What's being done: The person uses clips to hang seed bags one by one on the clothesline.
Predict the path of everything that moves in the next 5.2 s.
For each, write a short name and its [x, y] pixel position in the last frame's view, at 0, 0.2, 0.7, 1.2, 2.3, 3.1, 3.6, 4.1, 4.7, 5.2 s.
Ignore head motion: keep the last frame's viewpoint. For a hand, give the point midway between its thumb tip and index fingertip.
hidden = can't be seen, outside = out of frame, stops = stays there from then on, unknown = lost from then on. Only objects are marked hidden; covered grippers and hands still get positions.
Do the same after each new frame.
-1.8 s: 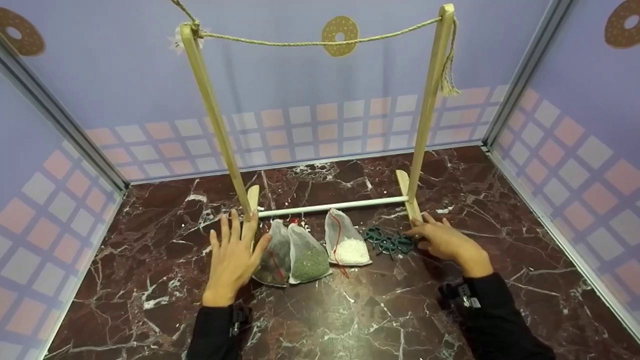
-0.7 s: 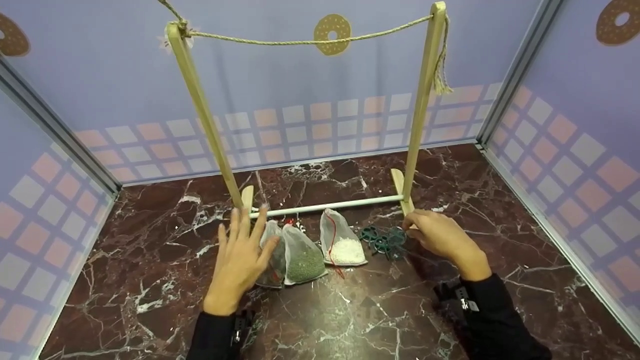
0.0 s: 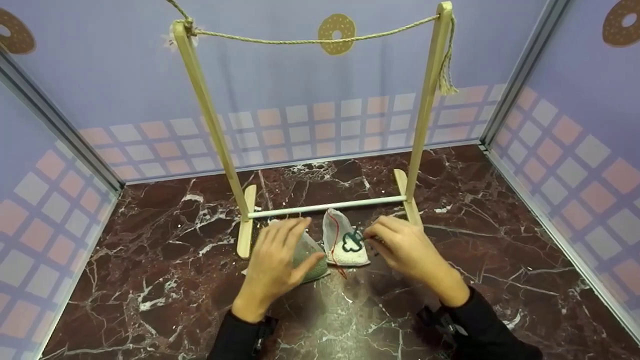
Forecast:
dark green plastic clip: [352, 242] [345, 247] [337, 255] [336, 256] [344, 257] [343, 257] [349, 252] [372, 228] [375, 225] [370, 229]
left hand: [312, 234] [323, 243] [334, 254] [335, 252] [339, 255] [340, 255] [339, 251] [326, 222] [332, 230] [331, 231]
right hand: [363, 235] [354, 240] [348, 251] [347, 251] [348, 247] [349, 248] [356, 245] [376, 229] [380, 225] [375, 229]

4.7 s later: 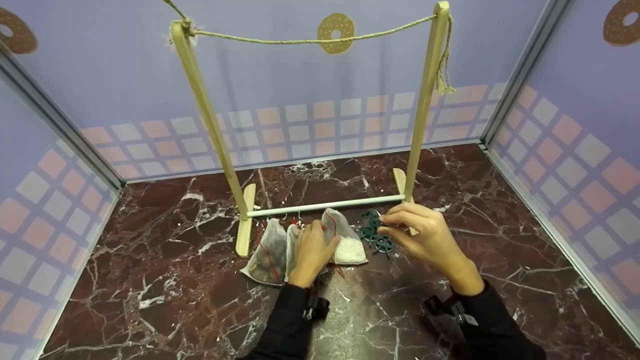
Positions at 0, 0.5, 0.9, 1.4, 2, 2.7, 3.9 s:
mesh bag of white seeds: [347, 242] [347, 242] [340, 240] [338, 240] [342, 241] [338, 231] hidden
left hand: [330, 229] [330, 230] [330, 234] [331, 239] [330, 240] [342, 222] unknown

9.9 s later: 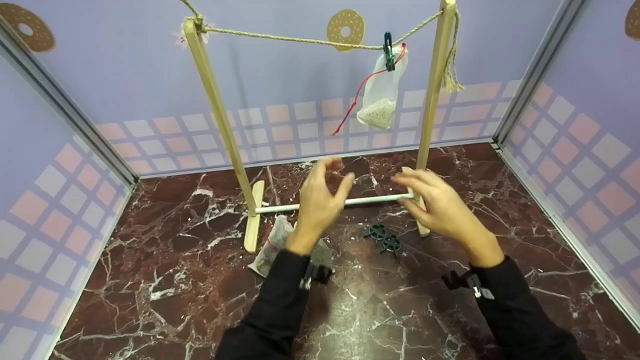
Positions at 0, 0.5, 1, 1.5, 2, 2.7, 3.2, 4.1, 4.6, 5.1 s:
dark green plastic clip: [390, 244] [390, 244] [390, 244] [390, 244] [390, 248] [385, 257] [380, 252] [373, 245] [373, 242] [372, 240]
left hand: [343, 164] [338, 200] [347, 213] [363, 231] [367, 241] [367, 247] [367, 244] [365, 241] stops
right hand: [392, 186] [382, 212] [381, 224] [389, 235] [393, 244] [386, 254] [381, 247] [374, 242] stops

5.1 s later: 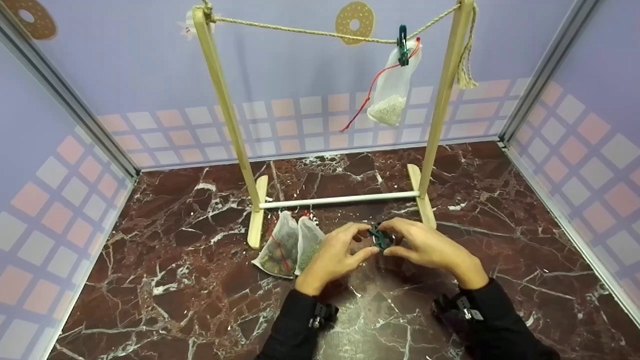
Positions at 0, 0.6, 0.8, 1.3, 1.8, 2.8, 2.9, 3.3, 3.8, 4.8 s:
mesh bag of green seeds: [308, 242] [308, 242] [308, 242] [308, 242] [308, 242] [308, 242] [308, 242] [313, 257] stops
dark green plastic clip: [379, 238] [375, 237] [371, 234] [325, 214] [299, 215] [294, 214] [294, 214] [295, 214] [296, 212] [286, 206]
left hand: [371, 235] [366, 236] [357, 232] [315, 215] [287, 214] [281, 213] [281, 213] [282, 213] [282, 214] [272, 206]
right hand: [379, 237] [376, 235] [377, 233] [376, 234] [365, 241] [322, 222] [319, 223] [312, 230] [316, 232] [314, 223]

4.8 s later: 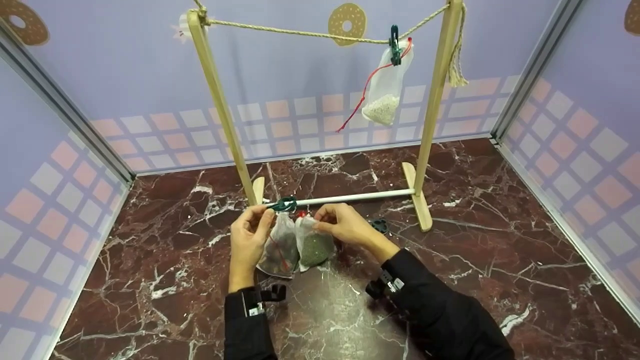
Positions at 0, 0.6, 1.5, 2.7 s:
mesh bag of green seeds: [314, 243] [315, 234] [324, 194] [319, 116]
dark green plastic clip: [283, 206] [281, 205] [284, 205] [287, 126]
left hand: [269, 206] [266, 205] [269, 206] [267, 128]
right hand: [312, 222] [313, 212] [318, 170] [318, 92]

